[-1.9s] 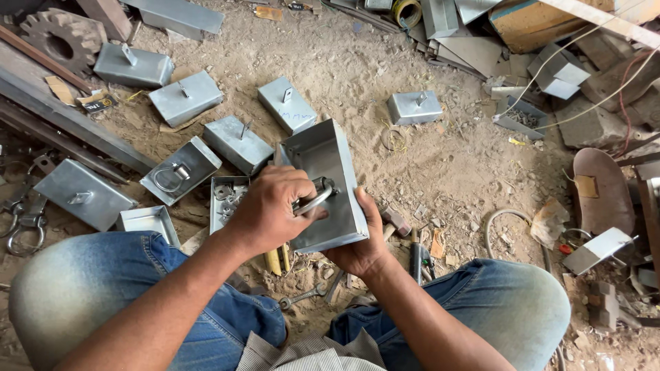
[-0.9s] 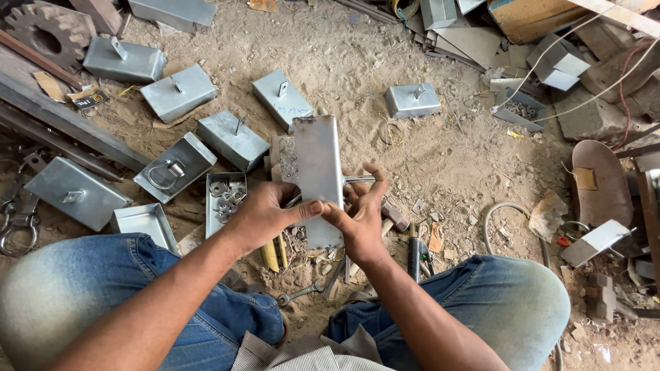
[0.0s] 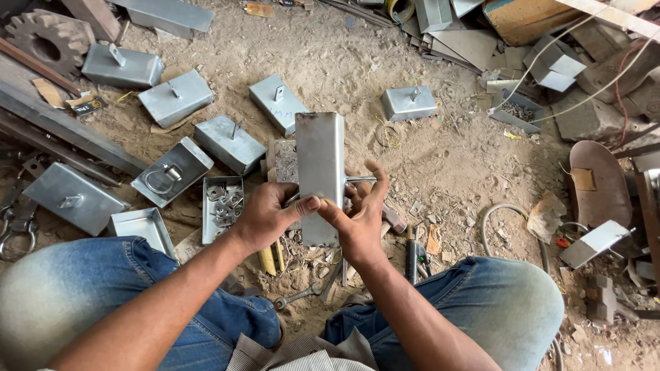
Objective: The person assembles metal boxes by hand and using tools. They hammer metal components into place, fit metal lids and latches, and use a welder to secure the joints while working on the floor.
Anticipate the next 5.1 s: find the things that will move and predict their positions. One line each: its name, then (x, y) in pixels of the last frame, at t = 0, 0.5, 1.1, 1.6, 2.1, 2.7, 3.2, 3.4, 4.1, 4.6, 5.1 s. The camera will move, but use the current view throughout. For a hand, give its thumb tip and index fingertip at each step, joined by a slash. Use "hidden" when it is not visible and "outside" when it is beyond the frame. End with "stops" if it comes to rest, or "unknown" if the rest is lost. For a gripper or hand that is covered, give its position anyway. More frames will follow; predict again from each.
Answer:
open galvanized metal box: (320, 177) (323, 174) (325, 177) (327, 177) (345, 164) (338, 175) (337, 175) (331, 173) (283, 172) (273, 157) (276, 159)
steel shackle latch with flat tab: (353, 179) (354, 178) (355, 177) (304, 193) (343, 185) (337, 197) (335, 197) (325, 193) (308, 172) (299, 153) (302, 149)
left hand: (313, 207)/(314, 210) (314, 203)/(303, 218) (317, 209)/(312, 214) (323, 212)/(317, 211) (352, 268)/(344, 214) (350, 252)/(345, 221) (345, 256)/(340, 223) (343, 245)/(319, 234) (230, 138)/(253, 160) (231, 126)/(246, 140) (239, 125)/(248, 141)
right hand: (319, 203)/(373, 160) (325, 198)/(372, 159) (329, 199)/(371, 161) (333, 203)/(364, 161) (390, 183)/(339, 178) (383, 196)/(336, 195) (381, 199)/(337, 194) (363, 200)/(326, 200) (399, 157)/(378, 154) (475, 159)/(461, 156) (418, 252)/(424, 255)

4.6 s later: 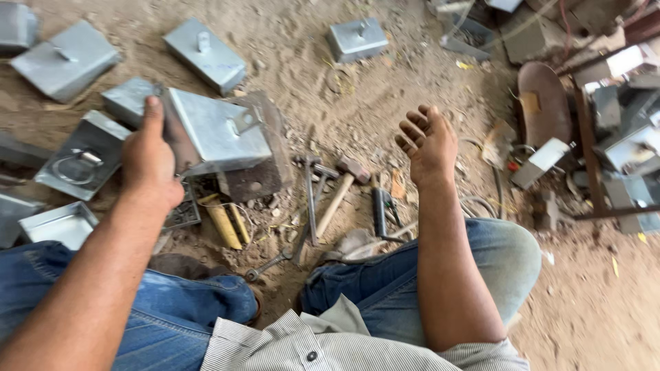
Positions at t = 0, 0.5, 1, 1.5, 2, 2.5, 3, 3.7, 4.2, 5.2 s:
open galvanized metal box: (214, 132) (219, 134) (232, 144) (240, 132) (240, 131) (238, 132) (237, 132) (238, 130) (241, 131) (234, 130)
steel shackle latch with flat tab: (244, 123) (248, 118) (254, 130) (274, 120) (277, 129) (277, 133) (276, 133) (277, 131) (279, 131) hidden
yellow and black welding electrode holder: (379, 207) (383, 206) (382, 204) (402, 106) (333, 154) (310, 171) (311, 172) (314, 171) (318, 171) (317, 184)
left hand: (151, 100)/(178, 115) (161, 98)/(180, 115) (179, 106)/(202, 120) (203, 108)/(233, 106) (219, 106)/(233, 121) (226, 103)/(235, 135) (223, 102)/(236, 133) (222, 104)/(234, 132) stops
right hand: (437, 109)/(422, 106) (387, 208)/(393, 210) (382, 210)/(395, 195) (402, 112)/(408, 112) (343, 157)/(342, 140) (303, 199)/(322, 183) (302, 197)/(323, 183) (302, 197)/(321, 182) (304, 193)/(320, 178) (310, 199)/(313, 178)

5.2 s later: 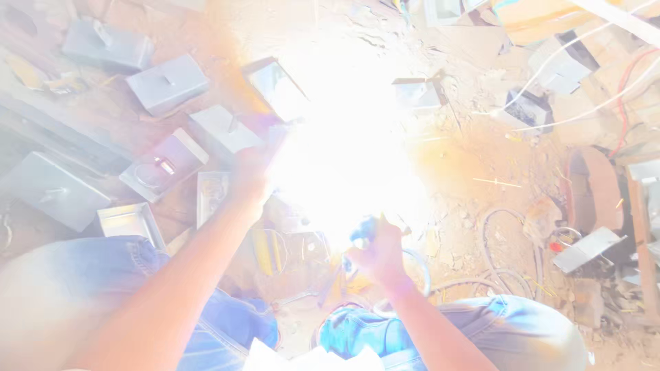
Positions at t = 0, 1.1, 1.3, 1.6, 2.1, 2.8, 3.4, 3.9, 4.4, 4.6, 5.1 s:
yellow and black welding electrode holder: (363, 227) (362, 212) (360, 211) (360, 216) (358, 211) (377, 206) (361, 212) (362, 212) (364, 214) (361, 212) (364, 217)
right hand: (347, 236)/(354, 217) (341, 233)/(358, 217) (339, 232)/(356, 221) (340, 233)/(355, 215) (342, 235)/(355, 220) (349, 220)/(367, 211) (340, 235)/(358, 218) (341, 238)/(358, 224) (343, 234)/(360, 222) (340, 236)/(358, 220) (343, 237)/(353, 225)

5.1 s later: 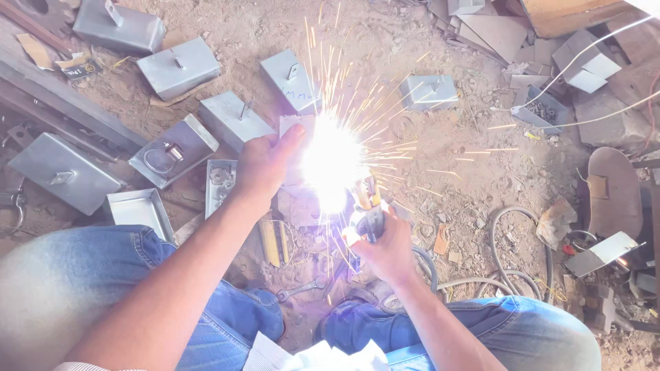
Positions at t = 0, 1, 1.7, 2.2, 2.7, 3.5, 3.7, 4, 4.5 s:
open galvanized metal box: (299, 156) (283, 155) (285, 166) (280, 173) stops
steel shackle latch with flat tab: (324, 161) (307, 155) (284, 153) (274, 161) stops
yellow and black welding electrode holder: (368, 211) (394, 199) (358, 203) (319, 205) (315, 204) (321, 204) (320, 204) (317, 205) (324, 203)
left hand: (296, 130)/(299, 153) (234, 117)/(249, 134) (231, 153)/(252, 163) (236, 169)/(254, 175) (242, 173)/(256, 179) (244, 173)/(254, 181) (242, 174)/(255, 183) stops
right hand: (347, 231)/(358, 220) (371, 209)/(381, 210) (333, 216)/(345, 216) (296, 216)/(306, 214) (291, 219)/(304, 218) (300, 216)/(309, 214) (297, 218)/(305, 217) (294, 217)/(299, 219) (303, 213)/(312, 214)

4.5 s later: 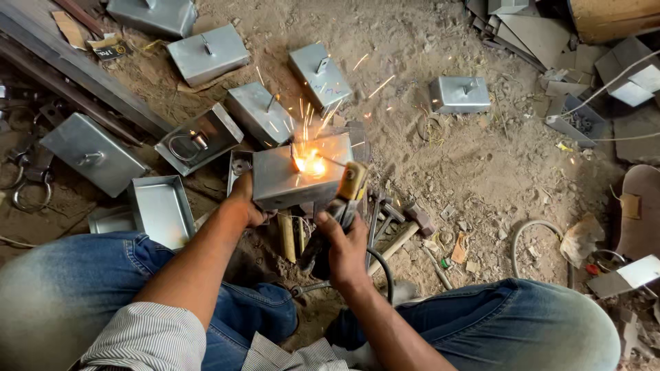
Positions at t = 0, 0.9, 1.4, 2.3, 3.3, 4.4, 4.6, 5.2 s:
open galvanized metal box: (301, 173) (303, 172) (301, 172) (322, 167) (324, 167) (318, 167) (318, 165) (323, 168)
steel shackle latch with flat tab: (296, 159) (295, 159) (294, 159) (336, 138) (340, 135) (339, 134) (333, 131) (340, 138)
yellow and black welding electrode holder: (343, 206) (334, 209) (356, 205) (395, 222) (365, 205) (363, 204) (374, 203) (387, 206)
left hand: (259, 168)/(274, 177) (260, 165)/(273, 175) (262, 167)/(273, 177) (267, 162)/(284, 165) (271, 165)/(291, 164) (273, 161)/(295, 158) (273, 162)/(293, 160) (270, 161)/(288, 157)
right hand: (322, 214)/(330, 216) (315, 220)/(318, 223) (335, 213)/(342, 214) (364, 236)/(380, 234) (337, 219)/(352, 213) (333, 217)/(350, 213) (349, 211)/(366, 198) (357, 217)/(371, 214)

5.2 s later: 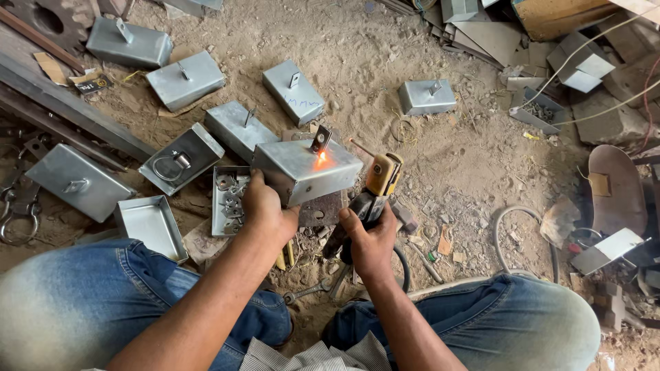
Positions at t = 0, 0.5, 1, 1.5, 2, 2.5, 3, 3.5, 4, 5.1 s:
steel shackle latch with flat tab: (321, 140) (330, 154) (333, 186) stops
yellow and black welding electrode holder: (371, 199) (386, 204) (366, 213) (353, 216) (355, 217) (353, 219) (351, 218) (355, 218) (351, 217) (380, 208)
left hand: (255, 170)/(272, 164) (255, 162)/(276, 171) (280, 154)/(280, 181) (278, 154)/(285, 184) (280, 154)/(284, 183) (280, 154)/(284, 180) (281, 156)/(283, 174) (280, 154)/(280, 176) (281, 154)/(284, 175) (280, 155)/(280, 181)
right hand: (343, 212)/(357, 209) (357, 215)/(370, 213) (337, 219)/(350, 222) (325, 227)/(341, 229) (329, 229)/(343, 229) (324, 228)/(333, 232) (324, 231)/(335, 227) (328, 229)/(345, 228) (323, 229)/(338, 227) (349, 216)/(360, 214)

